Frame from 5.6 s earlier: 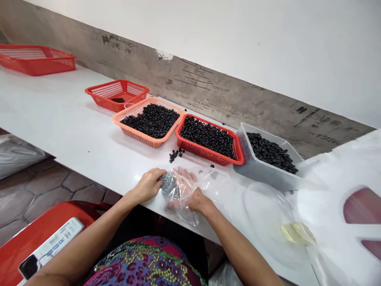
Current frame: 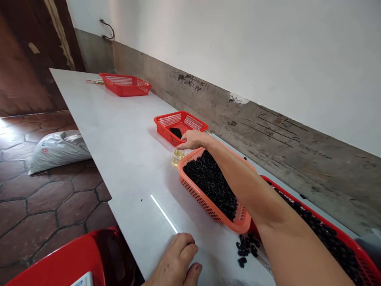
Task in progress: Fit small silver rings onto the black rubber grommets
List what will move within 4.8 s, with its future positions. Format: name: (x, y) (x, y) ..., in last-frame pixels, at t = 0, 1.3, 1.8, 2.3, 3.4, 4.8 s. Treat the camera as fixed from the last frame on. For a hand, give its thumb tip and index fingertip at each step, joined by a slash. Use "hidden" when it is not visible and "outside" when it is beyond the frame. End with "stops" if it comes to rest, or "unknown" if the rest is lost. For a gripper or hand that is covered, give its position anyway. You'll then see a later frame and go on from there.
small yellowish plastic packet: (178, 156) (172, 155) (189, 139) (189, 145) (182, 151) (215, 182)
left hand: (193, 264)/(201, 256) (193, 264)/(201, 256) (191, 265)/(201, 258) (190, 265)/(201, 255) (192, 266)/(201, 259) outside/(208, 266)
right hand: (208, 177)/(202, 153) (184, 162)/(181, 153) (191, 138)/(194, 132) (189, 142)/(195, 140) (181, 150)/(183, 147) unknown

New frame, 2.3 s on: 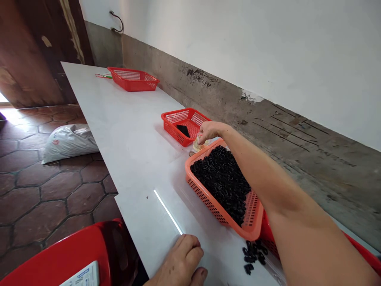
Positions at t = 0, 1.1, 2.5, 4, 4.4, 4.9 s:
small yellowish plastic packet: (198, 145) (191, 151) (226, 186) hidden hidden hidden
left hand: (195, 269)/(207, 260) (196, 270)/(207, 264) outside/(214, 271) unknown
right hand: (197, 141)/(204, 139) (189, 149)/(191, 146) unknown

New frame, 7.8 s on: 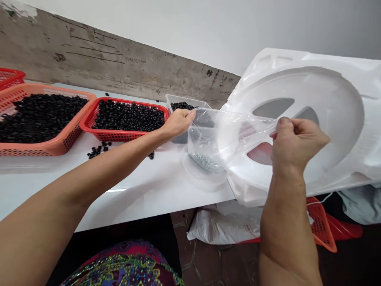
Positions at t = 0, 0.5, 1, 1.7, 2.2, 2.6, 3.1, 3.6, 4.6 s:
clear plastic bag: (221, 139) (207, 150) (223, 140) (221, 119) (156, 146) (223, 143) (228, 129) (143, 154) (117, 169)
bunch of small silver rings: (204, 162) (201, 164) (198, 166) (191, 164) (191, 164) (191, 164) (191, 164) (191, 164) hidden
left hand: (197, 112)/(188, 124) (217, 128)/(217, 136) (185, 162)/(188, 154) (183, 147)/(185, 150) (148, 126)/(165, 137) (171, 146)/(179, 148) (159, 156)/(171, 159) (130, 134)/(154, 137) (83, 186)/(95, 177)
right hand: (279, 120)/(276, 125) (213, 131)/(213, 134) (243, 114)/(242, 115) (235, 128)/(231, 120) (154, 182)/(144, 184) (246, 116)/(241, 120) (218, 115)/(214, 112) (133, 195)/(125, 198) (106, 150)/(112, 152)

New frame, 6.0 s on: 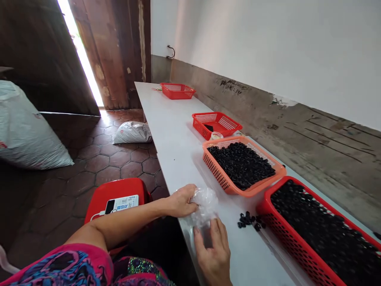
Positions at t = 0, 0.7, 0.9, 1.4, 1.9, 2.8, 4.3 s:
clear plastic bag: (204, 208) (213, 215) (207, 220) (197, 191) (171, 142) (200, 90) (200, 90)
left hand: (194, 206)/(198, 204) (202, 214)/(202, 197) (197, 228)/(209, 213) (191, 191)/(191, 188) (176, 137)/(177, 138) (233, 139)/(232, 136) (256, 220)/(258, 221)
right hand: (197, 229)/(207, 214) (210, 227)/(205, 217) (202, 230)/(200, 219) unknown

